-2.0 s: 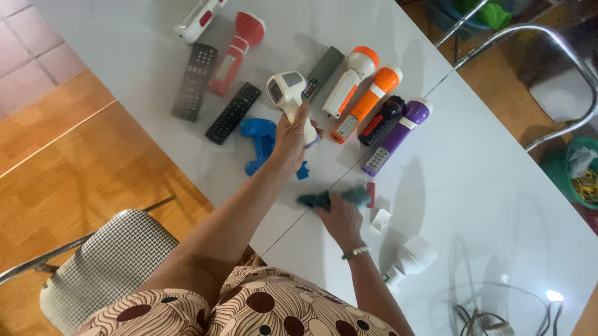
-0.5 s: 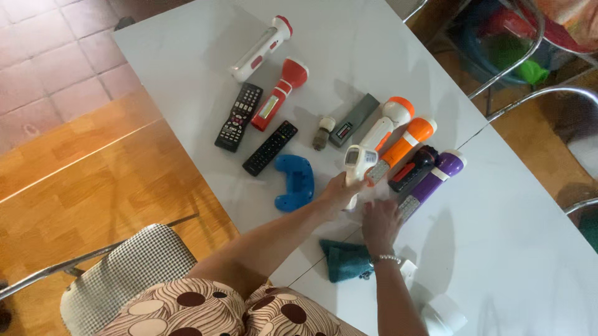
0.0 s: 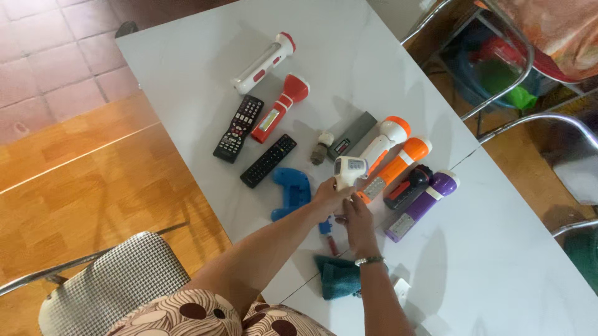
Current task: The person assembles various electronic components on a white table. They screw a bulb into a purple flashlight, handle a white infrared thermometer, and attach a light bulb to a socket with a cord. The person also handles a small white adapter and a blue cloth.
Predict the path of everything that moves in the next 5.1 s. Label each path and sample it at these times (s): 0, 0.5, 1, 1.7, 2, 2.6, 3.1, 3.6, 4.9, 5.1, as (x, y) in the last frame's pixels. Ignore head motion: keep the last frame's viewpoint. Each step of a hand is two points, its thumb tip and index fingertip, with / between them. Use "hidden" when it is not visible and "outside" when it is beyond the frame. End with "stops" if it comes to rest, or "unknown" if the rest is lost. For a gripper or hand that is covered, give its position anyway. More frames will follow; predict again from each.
teal cloth: (338, 276) (338, 276) (338, 276) (338, 276) (338, 276) (338, 276) (361, 276) (355, 254) stops
red and silver battery: hidden hidden hidden (338, 232) (347, 226) (351, 226) (350, 216) stops
small white plastic cover: (401, 288) (401, 288) (401, 288) (401, 288) (401, 288) (401, 288) (407, 272) (403, 282) (395, 240) (395, 240)
left hand: (352, 190)/(346, 184) (328, 259)/(339, 248) (322, 254)/(330, 249) (325, 239)/(331, 235) (332, 235)/(339, 232) (336, 232)/(346, 229) (386, 262)/(397, 261) (398, 290)/(415, 278) (461, 314)/(480, 301) (449, 307)/(461, 292)
right hand: (347, 201)/(345, 192) (344, 200)/(348, 190) (349, 212)/(355, 204) (343, 232)/(347, 226) (349, 232)/(355, 224) (356, 231)/(361, 225) (411, 270)/(420, 266) (426, 333)/outside outside outside

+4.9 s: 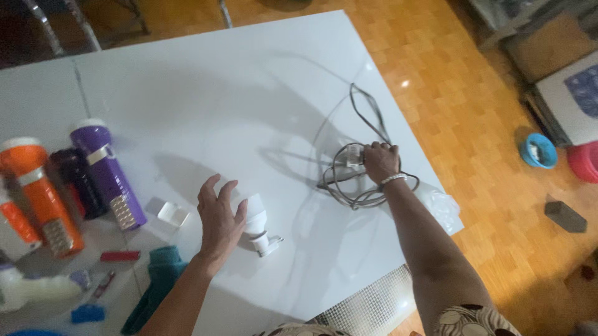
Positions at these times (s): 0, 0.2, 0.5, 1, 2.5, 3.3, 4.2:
large white light bulb: (252, 215) (252, 215) (252, 215) (246, 223) (213, 148) (231, 142) (218, 149)
white plug-in bulb adapter: (264, 245) (264, 245) (264, 245) (267, 254) (180, 193) (187, 192) (186, 202)
black lamp socket with cord: (372, 157) (372, 159) (347, 170) (312, 183) (301, 216) stops
small white spotlight bulb: (353, 156) (355, 156) (328, 164) (296, 185) (270, 234) stops
left hand: (244, 203)/(234, 182) (237, 209)/(227, 191) (245, 217)/(216, 207) (266, 237)/(223, 222) (198, 201)/(169, 184) (196, 208)/(182, 188) (209, 211)/(171, 186)
right hand: (370, 159)/(368, 155) (365, 166)/(369, 153) (332, 183)/(337, 165) (313, 192)/(310, 173) (185, 188)/(183, 177) (206, 177)/(203, 162) (208, 167)/(196, 152)

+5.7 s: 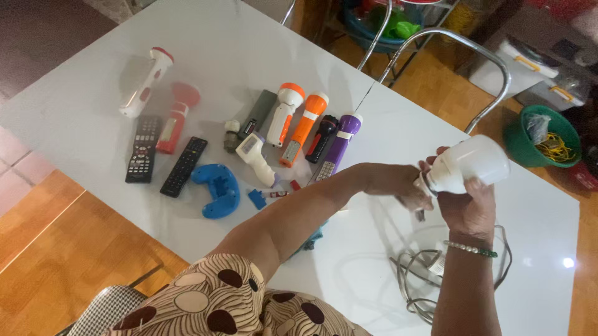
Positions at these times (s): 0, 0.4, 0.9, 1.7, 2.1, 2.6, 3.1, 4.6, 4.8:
large white light bulb: (470, 164) (452, 157) (454, 158) (457, 156) (454, 163) (454, 158) (452, 162) (421, 191) (419, 191)
white plug-in bulb adapter: (422, 189) (410, 169) (411, 179) (417, 170) (414, 189) (415, 177) (409, 185) (380, 203) (379, 202)
left hand: (425, 207)/(423, 205) (409, 185)/(407, 173) (409, 195)/(409, 191) (415, 188)/(412, 180) (416, 204)/(417, 204) (412, 195)/(409, 190) (409, 203)/(411, 198) (376, 202)/(370, 189) (373, 200)/(369, 187)
right hand: (469, 180)/(460, 146) (453, 166)/(471, 149) (449, 169)/(461, 139) (453, 154)/(479, 145) (462, 175)/(454, 144) (458, 158)/(471, 150) (462, 168)/(461, 147) (434, 187)/(428, 184) (431, 186)/(425, 184)

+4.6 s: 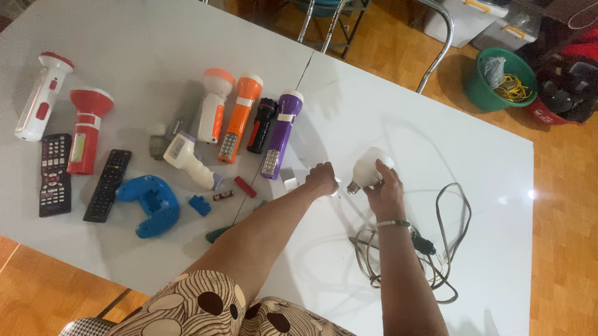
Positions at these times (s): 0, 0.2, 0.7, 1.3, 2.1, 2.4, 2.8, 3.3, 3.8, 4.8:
large white light bulb: (371, 168) (369, 168) (357, 183) (349, 193) (347, 184) (351, 183) (350, 187) (355, 180) (348, 179) (348, 179)
white plug-in bulb adapter: (334, 187) (333, 186) (329, 183) (324, 181) (332, 179) (328, 177) (324, 174) (318, 171) stops
black lamp socket with cord: (423, 245) (423, 245) (423, 245) (423, 245) (423, 245) (423, 245) (423, 245) (418, 240) (463, 242) (464, 230)
small white spotlight bulb: (395, 231) (395, 231) (395, 231) (395, 231) (395, 231) (395, 231) (395, 231) (397, 230) (456, 223) (461, 207)
left hand: (333, 184)/(327, 171) (331, 182)/(325, 169) (325, 180)/(320, 166) (323, 177)/(316, 162) (337, 185)/(333, 164) (340, 188)/(336, 164) (338, 189)/(335, 167) (360, 188)/(360, 167) (426, 213)/(416, 192) (466, 223)/(476, 199)
right hand: (381, 163)/(379, 158) (378, 163)/(375, 159) (359, 175)/(367, 172) (348, 183)/(361, 178) (344, 176)/(360, 174) (348, 178)/(368, 178) (394, 212)/(406, 198) (414, 242)/(412, 236) (448, 246)/(457, 239) (447, 230)/(448, 220)

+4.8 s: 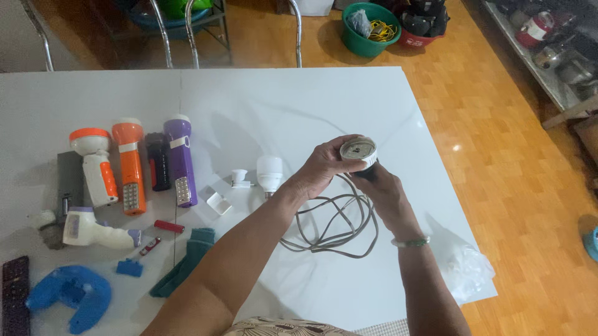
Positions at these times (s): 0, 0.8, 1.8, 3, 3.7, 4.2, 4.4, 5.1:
black lamp socket with cord: (367, 171) (357, 168) (338, 173) (328, 180) (311, 176) stops
small white spotlight bulb: (358, 152) (347, 151) (322, 154) (298, 152) (214, 169) (206, 163) (210, 164) (215, 165)
left hand: (363, 165)/(366, 140) (346, 164)/(350, 137) (339, 157)/(328, 144) (319, 149)/(296, 145) (229, 167)/(205, 163) (222, 159)/(197, 159) (218, 162)/(199, 158) (211, 166)/(198, 157)
right hand: (356, 178)/(355, 169) (344, 175)/(349, 170) (323, 176)/(340, 171) (317, 188)/(332, 175) (292, 173)/(297, 153) (211, 151)/(213, 157) (211, 151)/(213, 160) (215, 153)/(219, 158)

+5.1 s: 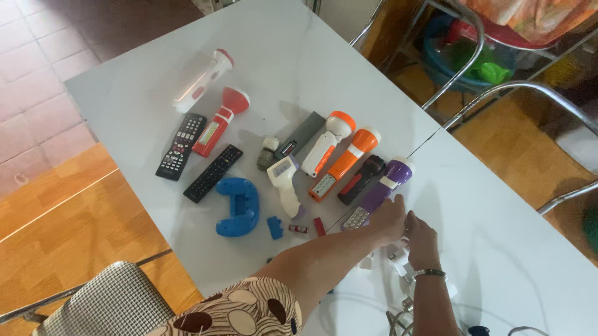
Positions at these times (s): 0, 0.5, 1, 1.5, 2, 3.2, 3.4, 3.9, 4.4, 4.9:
large white light bulb: (447, 289) (447, 289) (447, 289) (447, 289) (443, 278) (448, 286) (453, 284) (540, 294) (530, 265) (577, 312)
white plug-in bulb adapter: (398, 257) (398, 257) (398, 257) (417, 258) (433, 270) stops
black lamp socket with cord: (478, 331) (478, 331) (478, 331) (478, 331) (478, 331) (483, 325) (490, 333) outside outside outside
left hand: (400, 222)/(397, 205) (401, 218)/(397, 208) (406, 224)/(405, 200) (415, 270)/(413, 261) (436, 295)/(430, 260) (425, 295)/(436, 255) (428, 294)/(437, 257) (519, 325)/(513, 297) (521, 307)/(520, 266) outside/(561, 311)
right hand: (411, 214)/(404, 216) (406, 217)/(399, 219) (410, 223)/(415, 221) (414, 300)/(415, 292) outside outside/(493, 329) outside/(512, 332) outside outside outside

